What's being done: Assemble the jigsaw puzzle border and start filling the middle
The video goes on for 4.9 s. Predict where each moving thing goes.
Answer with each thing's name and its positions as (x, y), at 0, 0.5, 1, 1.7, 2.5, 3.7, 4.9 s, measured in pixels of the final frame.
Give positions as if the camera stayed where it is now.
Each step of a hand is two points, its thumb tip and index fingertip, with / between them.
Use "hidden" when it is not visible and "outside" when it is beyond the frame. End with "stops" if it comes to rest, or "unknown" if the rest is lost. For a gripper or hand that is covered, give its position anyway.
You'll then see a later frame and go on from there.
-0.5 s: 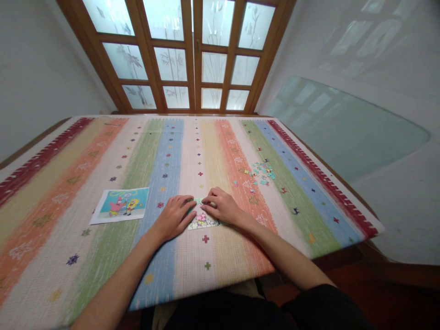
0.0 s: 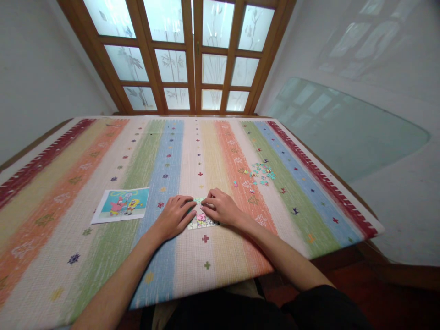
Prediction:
small pink patterned jigsaw piece: (252, 192) (252, 192) (252, 192) (252, 191) (233, 193) (204, 213) (203, 209)
left hand: (194, 212)/(197, 206) (194, 212)/(197, 206) (194, 212)/(197, 206) (193, 212)/(197, 206) (194, 212)/(198, 206) (194, 212)/(197, 206) (199, 222)/(205, 215)
right hand: (202, 208)/(201, 207) (208, 205)/(201, 204) (211, 204)/(207, 204) (253, 194)/(253, 195) (235, 196)/(235, 195) (206, 214)/(205, 215) (209, 215)/(206, 217)

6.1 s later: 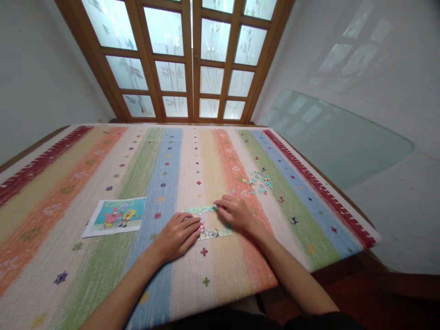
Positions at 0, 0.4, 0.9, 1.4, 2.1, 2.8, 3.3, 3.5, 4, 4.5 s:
small turquoise jigsaw piece: hidden hidden hidden hidden hidden hidden (267, 178) (260, 177) (209, 208) (196, 217)
left hand: (199, 233)/(204, 228) (198, 233)/(203, 229) (187, 222)/(193, 219) (181, 215)/(183, 205) (182, 215)/(184, 208) (182, 215)/(183, 207) (181, 216)/(184, 206) (182, 216)/(184, 206) (183, 215)/(187, 211) (192, 221)/(196, 217)
right hand: (218, 207)/(213, 208) (261, 179)/(259, 177) (264, 186)/(262, 187) (264, 182)/(264, 176) (262, 181)/(258, 178) (264, 180)/(262, 176) (269, 180)/(266, 175) (260, 179)/(256, 177) (211, 207)/(210, 209) (198, 218)/(200, 221)

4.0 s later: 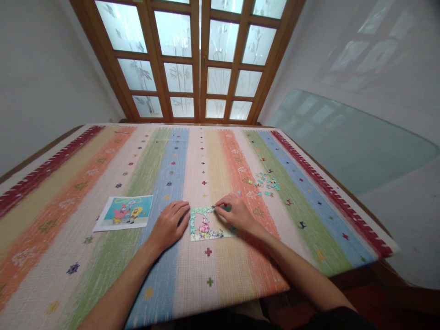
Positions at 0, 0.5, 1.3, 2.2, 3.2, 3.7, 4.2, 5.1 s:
small turquoise jigsaw piece: (214, 208) (201, 216) stops
left hand: (188, 214)/(192, 210) (197, 221)/(201, 216) (198, 221)/(203, 217) (197, 216)/(198, 219) (198, 217)/(200, 217) (198, 217)/(201, 216) (199, 217)/(201, 215) (202, 217)/(203, 216)
right hand: (216, 208)/(215, 209) (203, 218)/(204, 221) (202, 219)/(203, 223) (209, 216)/(206, 215) (207, 219)/(205, 216) (207, 221)/(205, 219) (206, 220)/(204, 215) (205, 220)/(204, 215)

